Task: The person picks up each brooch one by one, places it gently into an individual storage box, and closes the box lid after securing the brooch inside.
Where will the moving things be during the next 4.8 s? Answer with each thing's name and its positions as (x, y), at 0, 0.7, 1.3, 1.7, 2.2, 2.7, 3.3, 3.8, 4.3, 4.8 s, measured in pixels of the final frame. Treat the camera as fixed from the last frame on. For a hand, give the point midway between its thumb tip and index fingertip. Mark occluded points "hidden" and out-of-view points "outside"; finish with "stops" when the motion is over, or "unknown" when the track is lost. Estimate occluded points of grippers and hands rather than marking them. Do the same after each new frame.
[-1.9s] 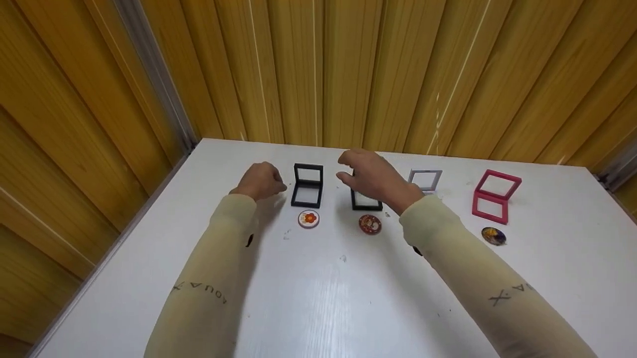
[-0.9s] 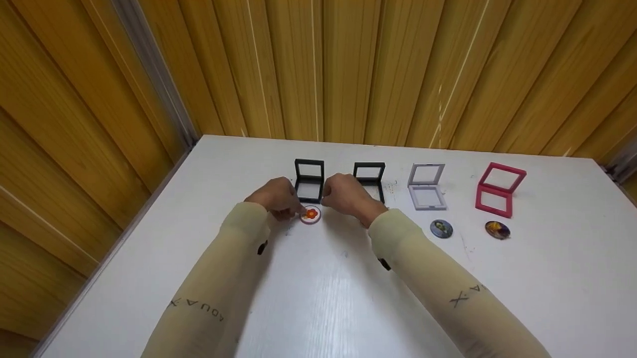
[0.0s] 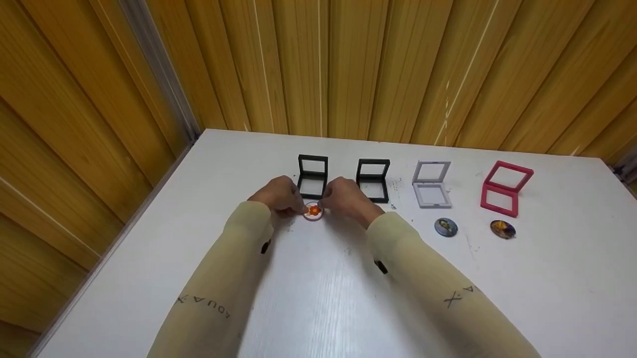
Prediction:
white round brooch with orange flower: (313, 211) (312, 212) (313, 211) (314, 205) (320, 177) (315, 178) (316, 182) stops
left hand: (310, 213) (309, 213) (310, 213) (300, 204) (301, 188) (304, 191) stops
right hand: (327, 208) (324, 212) (324, 210) (325, 203) (331, 177) (327, 177) (328, 181) (327, 184) stops

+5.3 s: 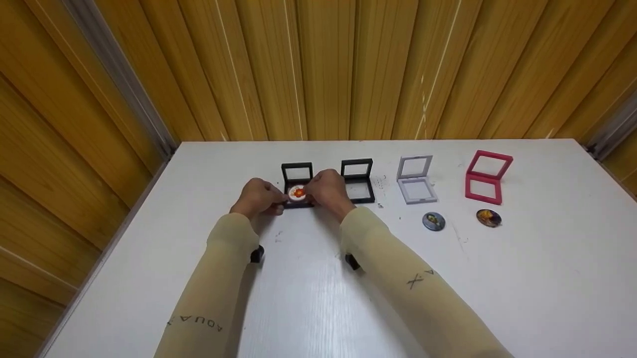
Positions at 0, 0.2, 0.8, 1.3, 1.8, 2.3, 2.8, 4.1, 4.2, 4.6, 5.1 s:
left hand: (290, 201) (290, 201) (291, 201) (290, 202) (290, 202) (292, 199) (289, 180) (296, 169) (297, 171) (297, 177) (298, 191)

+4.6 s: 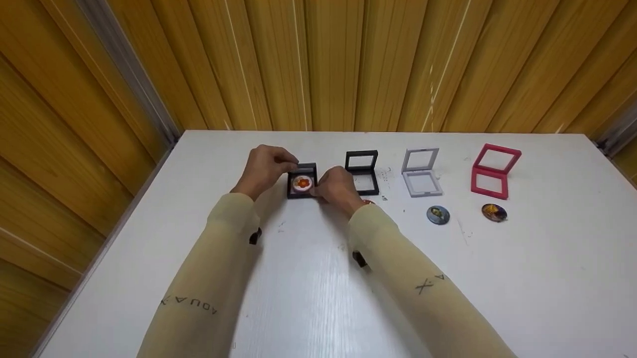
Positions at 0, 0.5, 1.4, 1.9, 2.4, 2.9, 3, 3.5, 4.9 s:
left hand: (301, 168) (302, 181) (305, 192) (304, 193) (304, 193) (304, 193) (304, 193) (304, 192) (323, 166)
right hand: (319, 196) (320, 196) (319, 196) (319, 194) (319, 194) (319, 194) (319, 194) (319, 194) (330, 185)

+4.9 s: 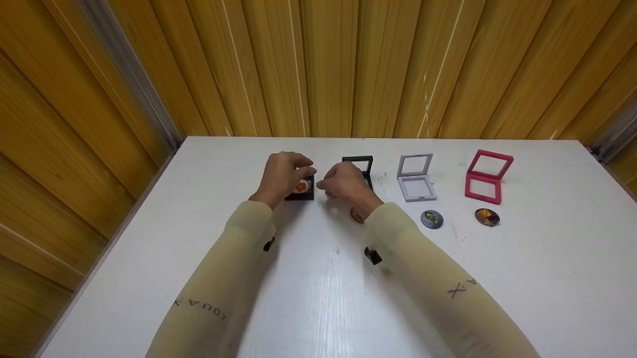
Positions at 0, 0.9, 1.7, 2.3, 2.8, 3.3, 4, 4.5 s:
left hand: (319, 171) (340, 165) (350, 160) (347, 168) (350, 209) (354, 217) stops
right hand: (326, 189) (347, 183) (366, 197) (371, 204) stops

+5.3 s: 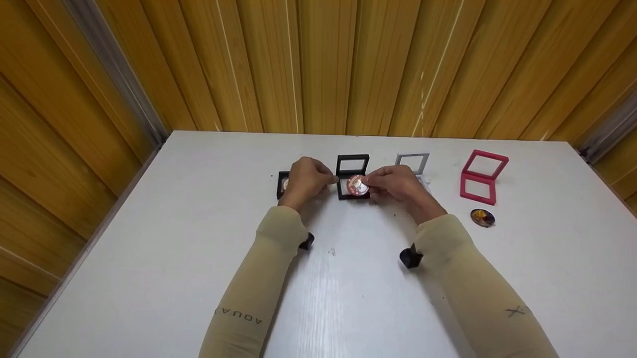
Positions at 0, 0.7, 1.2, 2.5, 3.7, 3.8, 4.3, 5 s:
left hand: (340, 183) (344, 184) (344, 186) (346, 187) (343, 184) (343, 183) (340, 172) (342, 161)
right hand: (370, 185) (369, 178) (368, 178) (366, 184) (367, 185) (368, 185) (375, 189) (376, 201)

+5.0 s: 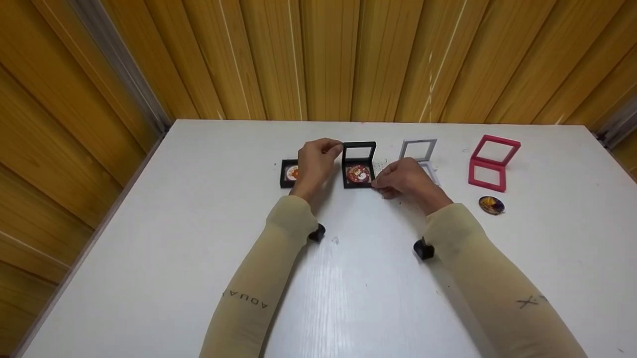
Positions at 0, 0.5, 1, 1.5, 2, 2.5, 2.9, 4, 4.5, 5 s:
left hand: (346, 148) (349, 149) (350, 150) (351, 153) (353, 159) (354, 168) (353, 169) (351, 174) stops

